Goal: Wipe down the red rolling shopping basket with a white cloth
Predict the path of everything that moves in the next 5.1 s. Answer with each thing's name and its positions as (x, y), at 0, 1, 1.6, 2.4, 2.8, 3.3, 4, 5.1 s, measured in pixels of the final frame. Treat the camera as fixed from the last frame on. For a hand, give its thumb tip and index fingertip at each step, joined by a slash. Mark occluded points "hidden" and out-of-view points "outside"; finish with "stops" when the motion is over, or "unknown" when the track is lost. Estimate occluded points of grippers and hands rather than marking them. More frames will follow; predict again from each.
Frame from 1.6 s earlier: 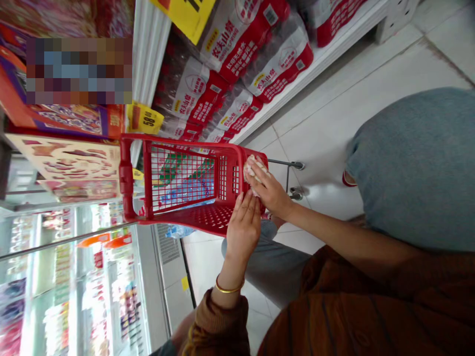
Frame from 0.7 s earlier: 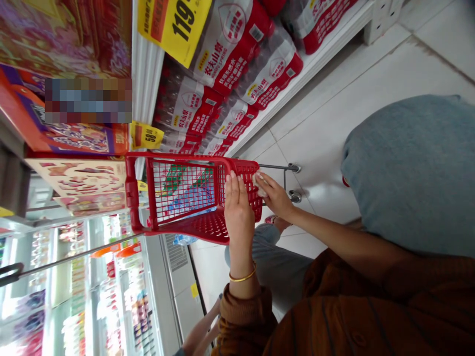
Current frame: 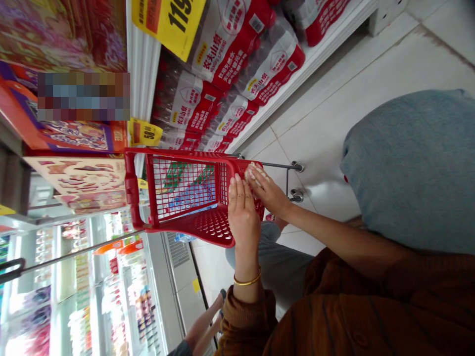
red rolling shopping basket: (202, 195) (205, 195) (205, 195) (194, 206) (190, 216) (192, 215) (196, 209) (195, 214)
white cloth: (252, 174) (259, 177) (257, 174) (257, 184) (244, 197) (246, 196) (260, 196) (265, 193)
left hand: (245, 200)/(247, 178) (250, 196)/(247, 179) (250, 198)/(248, 177) (245, 200)/(237, 187) (248, 217)/(241, 204) (253, 215)/(245, 197) (256, 213)/(248, 201) (254, 214)/(249, 200)
right hand: (254, 188)/(241, 175) (263, 184)/(255, 167) (258, 187)/(249, 173) (263, 189)/(247, 173) (248, 204)/(229, 190) (254, 213)/(240, 196) (264, 205)/(252, 195) (271, 201)/(257, 192)

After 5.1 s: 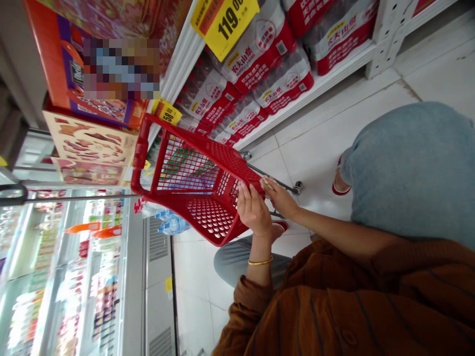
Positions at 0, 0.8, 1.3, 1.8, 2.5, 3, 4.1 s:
red rolling shopping basket: (204, 186) (197, 194) (192, 198) (189, 192) (184, 201) (182, 204) (180, 205)
white cloth: (265, 184) (258, 193) (250, 203) (247, 204) (237, 205) (245, 222) (247, 219)
left hand: (255, 195)/(252, 183) (253, 208)/(251, 198) (249, 218)/(243, 209) (246, 213)/(238, 201) (243, 228)/(233, 216) (240, 230)/(232, 215) (232, 231)/(227, 217)
right hand: (268, 192)/(258, 181) (265, 197)/(250, 188) (255, 207)/(237, 198) (249, 207)/(234, 196) (240, 206)/(222, 197) (252, 224)/(232, 219) (253, 227)/(237, 222)

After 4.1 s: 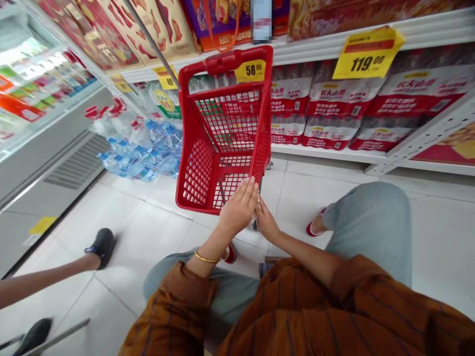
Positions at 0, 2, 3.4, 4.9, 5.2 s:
red rolling shopping basket: (225, 141) (258, 155) (292, 144) (334, 163) (337, 163)
white cloth: (258, 201) hidden hidden (291, 217) (291, 220)
left hand: (252, 201)/(259, 185) (277, 241)/(289, 223) (281, 231)/(296, 222) (281, 225)/(310, 226) (282, 226)/(311, 228)
right hand: (254, 212)/(252, 197) (279, 240)/(281, 221) (283, 234)/(287, 218) (285, 225)/(284, 211) (285, 228)/(292, 213)

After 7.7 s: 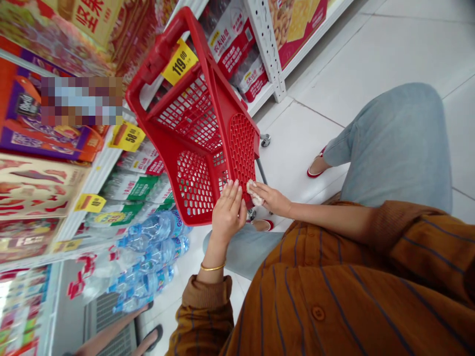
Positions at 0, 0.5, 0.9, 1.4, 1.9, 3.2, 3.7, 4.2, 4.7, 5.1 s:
red rolling shopping basket: (204, 138) (208, 132) (214, 125) (239, 111) (256, 86) (266, 52) (263, 50) (264, 58) (267, 62) (269, 62)
white cloth: (254, 193) (258, 177) (254, 181) (252, 173) (262, 150) (269, 132) (267, 136) (262, 142) (259, 138) (269, 131)
left hand: (242, 203)/(244, 185) (238, 175)/(224, 168) (240, 188)/(234, 175) (243, 183)/(242, 166) (247, 166)/(249, 149) (255, 140)/(257, 126) (261, 147)/(253, 135) (250, 151)/(254, 135) (247, 148)/(252, 135) (248, 147)/(253, 133)
right hand: (259, 198)/(247, 186) (261, 184)/(250, 168) (258, 190)/(249, 174) (254, 183)/(239, 181) (266, 159)/(251, 157) (272, 133)/(255, 128) (268, 135)/(255, 131) (266, 140)/(248, 135) (266, 141)/(251, 138) (272, 133)/(256, 125)

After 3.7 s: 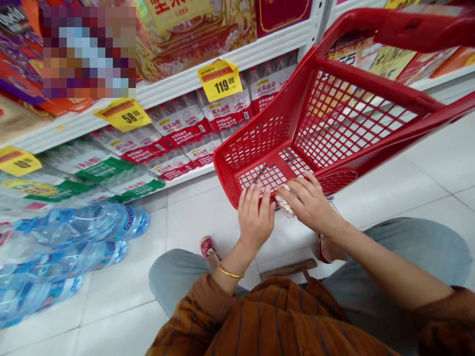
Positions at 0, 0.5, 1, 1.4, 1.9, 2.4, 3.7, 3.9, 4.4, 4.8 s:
red rolling shopping basket: (315, 133) (313, 139) (314, 143) (316, 145) (319, 146) (318, 144) (316, 144) (313, 144) (308, 143) (304, 145)
white cloth: (285, 202) (279, 205) (275, 197) (288, 196) (284, 192) (281, 201) (266, 207) (280, 191) (305, 177) (297, 179)
left hand: (274, 207)/(271, 192) (261, 204)/(271, 190) (258, 199)/(267, 188) (260, 198)/(269, 186) (259, 197)/(270, 188) (260, 198)/(268, 188) (259, 204)/(266, 194) (257, 204)/(265, 192) (254, 203)/(262, 193) (260, 202)/(264, 191)
right hand: (287, 201)/(276, 190) (283, 205)/(269, 193) (280, 202)/(268, 193) (289, 199)/(280, 186) (284, 198)/(274, 187) (284, 200)/(275, 184) (264, 212)/(260, 193) (273, 202)/(263, 193) (296, 187)/(283, 178) (291, 190)/(279, 175)

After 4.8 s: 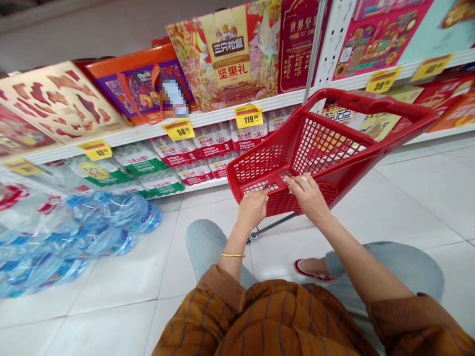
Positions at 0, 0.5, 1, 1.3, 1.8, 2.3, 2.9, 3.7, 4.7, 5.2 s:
red rolling shopping basket: (303, 158) (302, 161) (300, 160) (301, 159) (302, 159) (302, 159) (299, 161) (296, 161) (285, 168) (285, 168)
white cloth: (297, 181) (288, 181) (308, 177) (300, 181) hidden hidden hidden (312, 175) (309, 176) (308, 176)
left hand: (267, 197)/(271, 191) (278, 196)/(281, 189) (279, 195)/(281, 187) (277, 195)/(281, 187) (275, 196)/(279, 188) (274, 195)/(279, 188) (273, 194)/(276, 189) (268, 194)/(274, 187) (283, 190)/(286, 183) (283, 192)/(285, 185)
right hand: (292, 189)/(284, 177) (285, 197)/(277, 185) (306, 188)/(296, 177) (297, 188)/(291, 177) (286, 197)/(279, 184) (301, 188)/(293, 177) (281, 197)/(273, 184) (307, 184)/(300, 175) (287, 192)/(281, 179) (304, 187)/(296, 176)

